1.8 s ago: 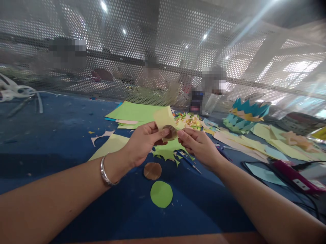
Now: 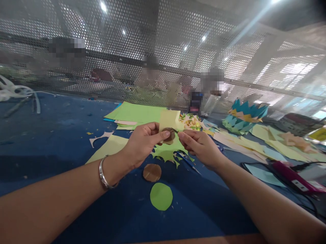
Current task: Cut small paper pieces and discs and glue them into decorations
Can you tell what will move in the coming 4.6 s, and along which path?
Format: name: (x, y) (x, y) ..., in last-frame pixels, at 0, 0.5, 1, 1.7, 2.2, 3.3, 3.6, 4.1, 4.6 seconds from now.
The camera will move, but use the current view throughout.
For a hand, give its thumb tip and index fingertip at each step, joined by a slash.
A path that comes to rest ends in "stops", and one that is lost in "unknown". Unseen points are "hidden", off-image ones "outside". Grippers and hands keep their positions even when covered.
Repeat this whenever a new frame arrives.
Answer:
small yellow paper piece: (170, 121) (169, 120) (168, 120) (172, 122) (173, 122) (176, 125) (176, 127) (172, 127) (170, 134)
small brown cardboard disc: (169, 136) (170, 135) (171, 135) (169, 135) (169, 135) (167, 135) (166, 136) (162, 135) (167, 142)
left hand: (174, 132)/(168, 134) (174, 132)/(170, 133) (175, 132)/(172, 133) (174, 133)/(169, 131) (174, 133)/(165, 124) (173, 134)/(165, 121) (172, 135)/(166, 121) (169, 133)/(162, 121) (178, 141)/(170, 128)
right hand: (178, 133)/(188, 146) (178, 133)/(188, 147) (178, 132)/(188, 147) (178, 134)/(189, 147) (178, 133)/(188, 147) (177, 134)/(187, 148) (176, 136)/(187, 150) (176, 136)/(187, 147) (172, 141)/(177, 143)

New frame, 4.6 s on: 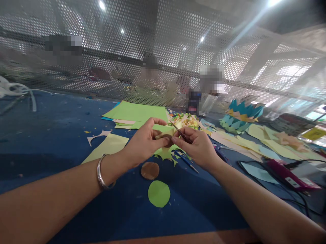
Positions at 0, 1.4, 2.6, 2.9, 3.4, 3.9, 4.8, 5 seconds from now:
small yellow paper piece: (168, 132) (169, 128) (170, 128) (172, 133) (173, 139) (173, 141) stops
left hand: (175, 139)/(167, 126) (174, 134)/(170, 136) (175, 134)/(170, 137) (174, 134)/(170, 138) (175, 136)/(171, 140) (175, 136)/(173, 140) stops
right hand: (169, 139)/(175, 141) (174, 133)/(181, 147) (176, 133)/(183, 146) (176, 133)/(184, 146) (175, 134)/(186, 147) stops

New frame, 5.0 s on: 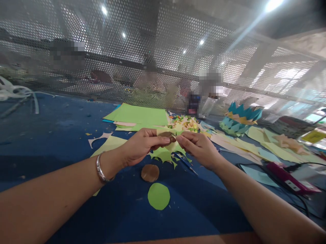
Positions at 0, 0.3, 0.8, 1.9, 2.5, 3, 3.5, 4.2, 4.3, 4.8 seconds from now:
small brown cardboard disc: (167, 138) (166, 138) (166, 138) (167, 140) (167, 141) (164, 138) (164, 141) (168, 140) (167, 138) (161, 133)
left hand: (174, 140)/(174, 143) (173, 141)/(175, 140) (173, 141)/(174, 141) (174, 144)/(180, 141) (172, 145)/(177, 144) (171, 141)/(172, 142) (171, 144)/(172, 147) (176, 141)/(172, 144) (174, 139)/(171, 142) (167, 133)/(163, 137)
right hand: (176, 138)/(186, 150) (175, 138)/(185, 151) (175, 138)/(185, 150) (175, 139)/(186, 152) (174, 140)/(187, 152) (172, 142)/(185, 150) (170, 143)/(180, 148) (172, 141)/(178, 143) (174, 138)/(178, 142) (175, 136)/(175, 148)

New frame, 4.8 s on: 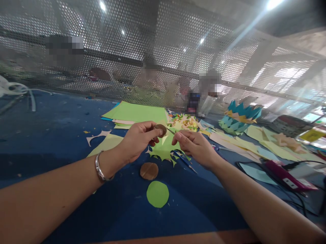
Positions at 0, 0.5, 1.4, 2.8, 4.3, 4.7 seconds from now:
small yellow paper piece: (166, 139) (166, 138) (169, 129) (165, 150) (170, 147) (169, 150)
small brown cardboard disc: (160, 131) (160, 129) (167, 137) (167, 137) (166, 139) (165, 140)
left hand: (166, 131)/(162, 135) (165, 130)/(161, 134) (174, 138)/(171, 143) (173, 138)/(170, 142) (167, 142)/(168, 147) (169, 143)/(161, 149)
right hand: (175, 134)/(174, 147) (175, 133)/(177, 147) (175, 134)/(181, 148) (176, 136)/(185, 148) stops

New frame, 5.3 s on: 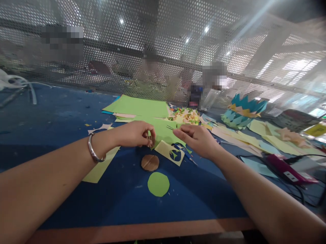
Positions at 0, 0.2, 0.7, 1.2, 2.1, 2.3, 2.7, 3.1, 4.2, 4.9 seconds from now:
small brown cardboard disc: (150, 141) (149, 140) (146, 143) (139, 142) (137, 138) (137, 138) (137, 138) (137, 138) hidden hidden
thread snips: (176, 131) (177, 132) (175, 147) (175, 148) (176, 148) (176, 148) (175, 148) (178, 153) (178, 156) (178, 156)
green paper disc: (158, 184) (158, 184) (158, 184) (158, 184) (158, 184) (158, 184) (160, 184) (172, 172) (167, 133) (169, 131)
left hand: (154, 145)/(157, 143) (153, 145)/(152, 140) (143, 141)/(140, 138) (137, 146)/(140, 143) (166, 156)/(163, 152) (164, 187)/(166, 175) (158, 186)/(168, 178) (172, 174)/(170, 168) (169, 132)/(167, 133) (175, 129)/(173, 136)
right hand: (173, 131)/(189, 140) (173, 133)/(188, 142) (169, 151)/(182, 154) (170, 151)/(181, 153) (172, 151)/(180, 153) (173, 151)/(180, 153) (170, 151)/(181, 154) (171, 152)/(179, 153) (172, 139)/(170, 132) (178, 135)/(178, 137)

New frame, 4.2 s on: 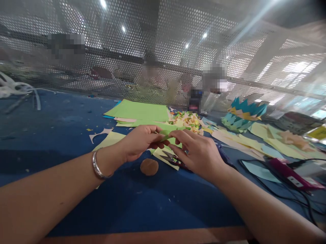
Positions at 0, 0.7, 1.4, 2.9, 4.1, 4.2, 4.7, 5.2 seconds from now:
left hand: (169, 136)/(167, 138) (174, 134)/(173, 142) (177, 139)/(173, 142) (159, 149)/(157, 149) (167, 132)/(162, 134) (169, 134)/(162, 135) (174, 134)/(175, 132) (176, 135)/(176, 140)
right hand: (172, 144)/(170, 137) (178, 139)/(178, 141) (176, 138)/(177, 137) (176, 148)/(178, 149) (172, 144)/(169, 141) (174, 143)/(170, 143) (175, 139)/(176, 140) (175, 139)/(176, 140)

